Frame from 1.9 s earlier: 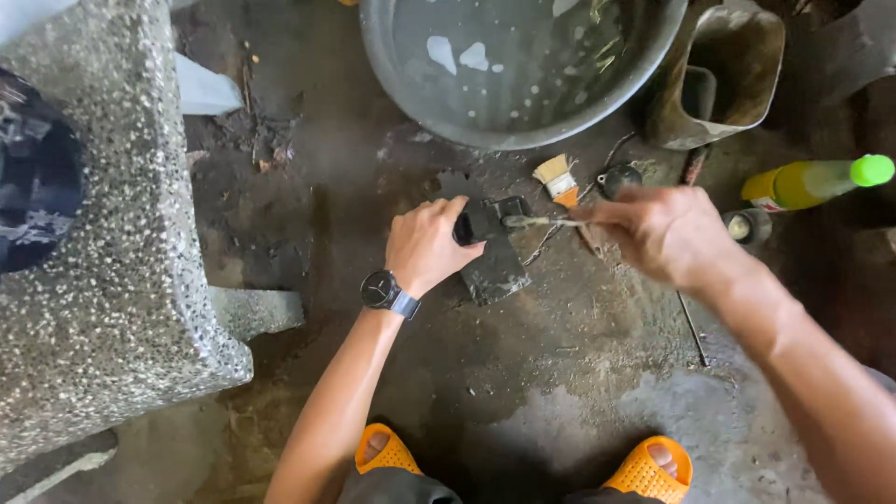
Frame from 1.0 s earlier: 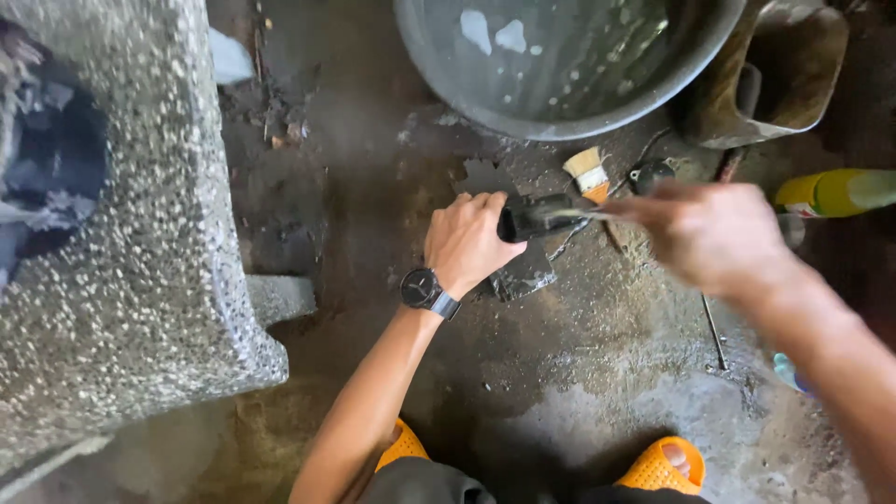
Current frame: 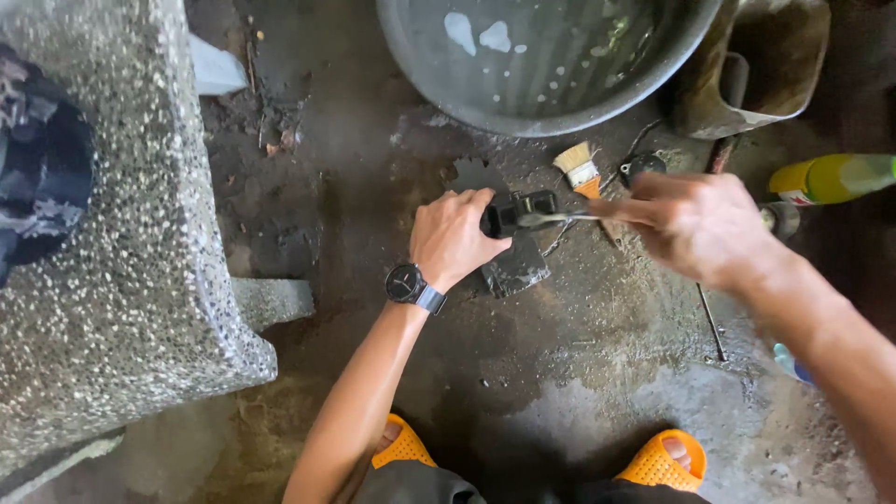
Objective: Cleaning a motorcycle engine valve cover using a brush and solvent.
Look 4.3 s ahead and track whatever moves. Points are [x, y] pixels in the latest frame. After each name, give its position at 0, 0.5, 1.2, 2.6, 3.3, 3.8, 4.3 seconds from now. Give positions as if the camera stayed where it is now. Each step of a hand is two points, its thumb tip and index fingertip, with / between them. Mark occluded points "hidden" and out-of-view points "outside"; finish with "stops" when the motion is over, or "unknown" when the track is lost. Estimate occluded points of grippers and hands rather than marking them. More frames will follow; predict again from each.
white and blue toothbrush: [577, 217] [576, 229] [600, 223] [579, 238] [579, 220] [570, 223] [586, 249]
right hand: [634, 221]/[590, 211] [640, 223]/[596, 221] [646, 233]/[600, 221] [611, 246]/[594, 235] [597, 218]/[593, 223] [589, 226]/[583, 231] [602, 283]/[594, 262]

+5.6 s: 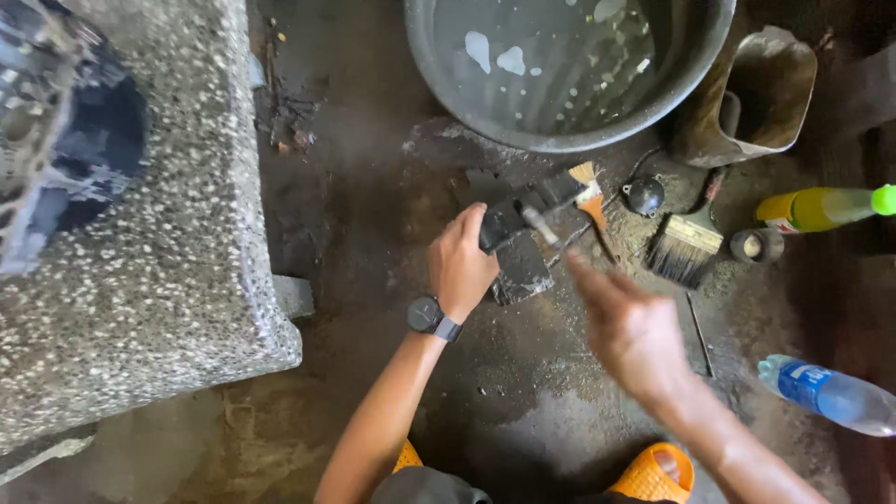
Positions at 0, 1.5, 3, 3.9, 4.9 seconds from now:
black engine valve cover: [524, 209] [541, 200] [538, 198] [531, 209] [523, 215]
white and blue toothbrush: [560, 248] [552, 252] [562, 238] [553, 235] [541, 259]
left hand: [483, 243]/[482, 205] [490, 229]/[494, 192] [497, 207]/[512, 180] [475, 226]/[493, 192] [472, 238]/[487, 206]
right hand: [589, 287]/[573, 255] [577, 291]/[559, 246] [568, 286]/[563, 251] [573, 284]/[560, 248] [559, 290]/[546, 270]

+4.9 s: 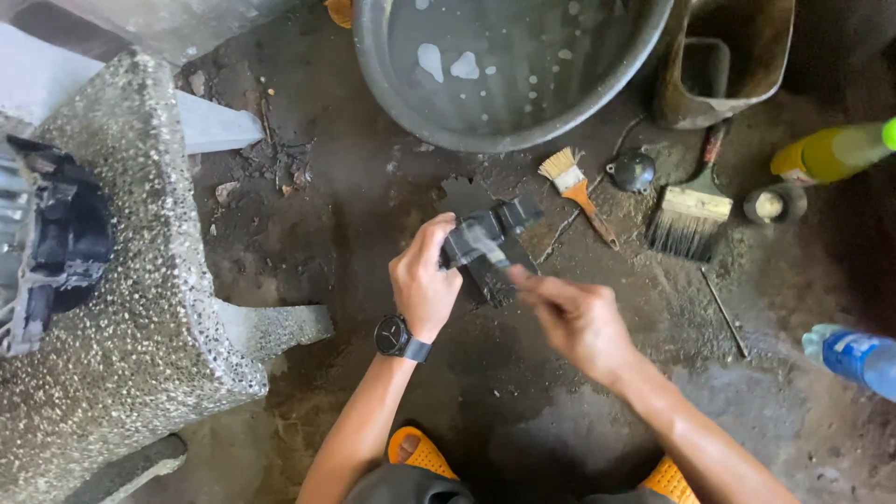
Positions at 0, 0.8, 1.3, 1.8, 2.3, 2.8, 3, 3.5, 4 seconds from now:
black engine valve cover: [486, 230] [474, 230] [472, 231] [470, 231] [462, 223] [486, 228] [492, 228] [496, 230] [498, 221]
white and blue toothbrush: [510, 269] [506, 268] [811, 263] [789, 237] [739, 243] [521, 264] [500, 263] [523, 249] [529, 263]
left hand: [443, 258]/[446, 227] [433, 256]/[433, 222] [436, 250]/[435, 219] [435, 250]/[432, 222] [431, 247]/[432, 211] [447, 251]/[449, 222] [454, 253]/[457, 220] [450, 255]/[456, 223] [464, 238]/[469, 202]
right hand: [531, 297]/[516, 279] [520, 295]/[515, 277] [806, 274]/[812, 265] [801, 251]/[796, 238] [756, 278]/[753, 245] [532, 291]/[521, 266] [532, 286]/[521, 261] [546, 273]/[532, 260] [556, 282]/[543, 273]

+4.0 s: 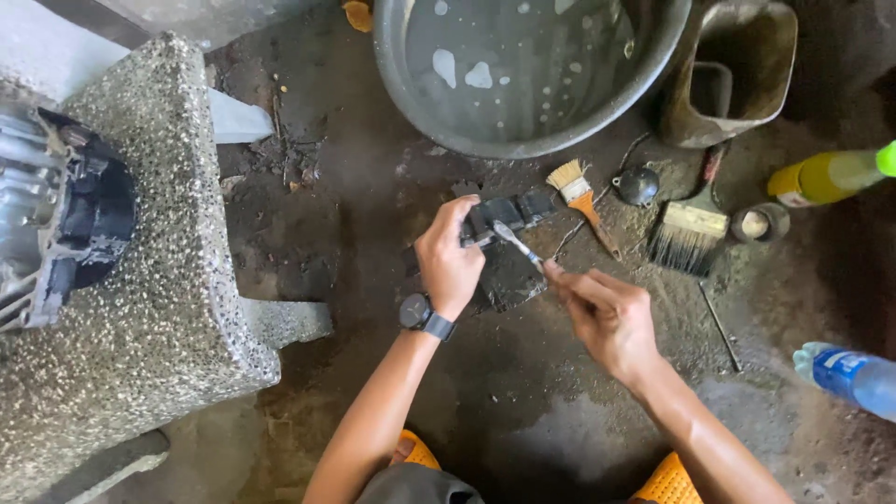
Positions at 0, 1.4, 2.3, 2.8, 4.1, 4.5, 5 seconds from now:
black engine valve cover: [503, 216] [480, 208] [506, 223] [490, 238] [482, 225] [484, 230] [487, 233]
white and blue toothbrush: [533, 259] [512, 237] [556, 241] [522, 241] [530, 259] [574, 229] [563, 207]
left hand: [468, 232]/[474, 195] [446, 219]/[443, 189] [472, 236]/[475, 205] [471, 238]/[476, 220] [467, 230]/[471, 210] [469, 234]/[472, 219] [469, 238]/[475, 223]
right hand: [560, 279]/[547, 270] [527, 268]/[522, 249] [571, 256]/[568, 233] [547, 292]/[535, 261] [548, 307]/[538, 274] [614, 237]/[594, 218] [568, 207]/[568, 205]

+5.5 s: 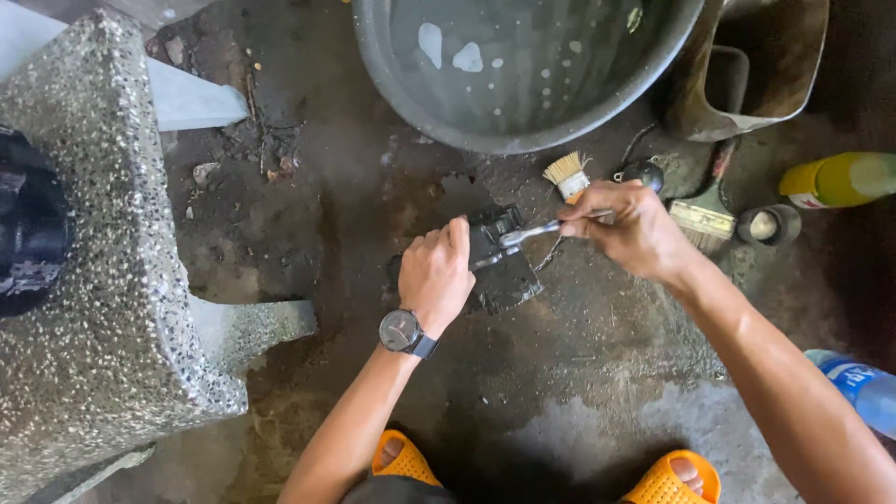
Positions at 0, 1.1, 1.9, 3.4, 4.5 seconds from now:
black engine valve cover: [472, 245] [471, 238] [487, 240] [489, 232] [478, 240]
white and blue toothbrush: [550, 227] [566, 253] [520, 239] [547, 241] [539, 227]
right hand: [559, 226]/[560, 221] [598, 274]/[582, 252] [557, 230]/[546, 229] [574, 246]/[558, 238] [567, 240]/[562, 225]

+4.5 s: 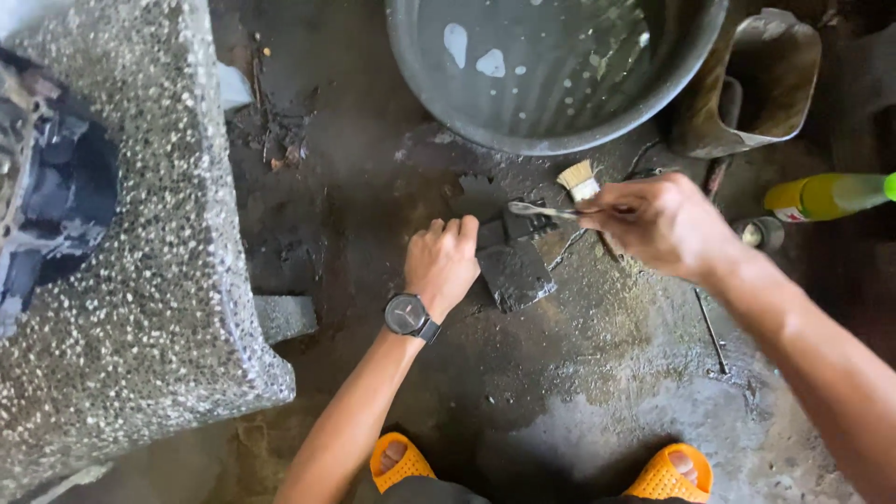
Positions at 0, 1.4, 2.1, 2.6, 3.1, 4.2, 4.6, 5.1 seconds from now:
black engine valve cover: [494, 230] [479, 221] [500, 220] [502, 233] [523, 230] [533, 238] [534, 239] [505, 225]
white and blue toothbrush: [567, 213] [770, 258] [707, 275] [564, 275] [553, 277] [587, 280] [567, 293] [538, 272]
left hand: [462, 240]/[466, 233] [456, 233]/[450, 209] [464, 246]/[464, 216] [470, 259]/[469, 232] [491, 262]/[490, 233] [496, 270]/[503, 245] [498, 272]/[502, 246] [474, 252]/[473, 226]
right hand: [596, 225]/[589, 211] [774, 273]/[765, 261] [717, 296]/[719, 272] [597, 302]/[588, 273] [579, 289]/[569, 271] [595, 321]/[579, 292] [595, 319]/[577, 291] [568, 296]/[552, 266]

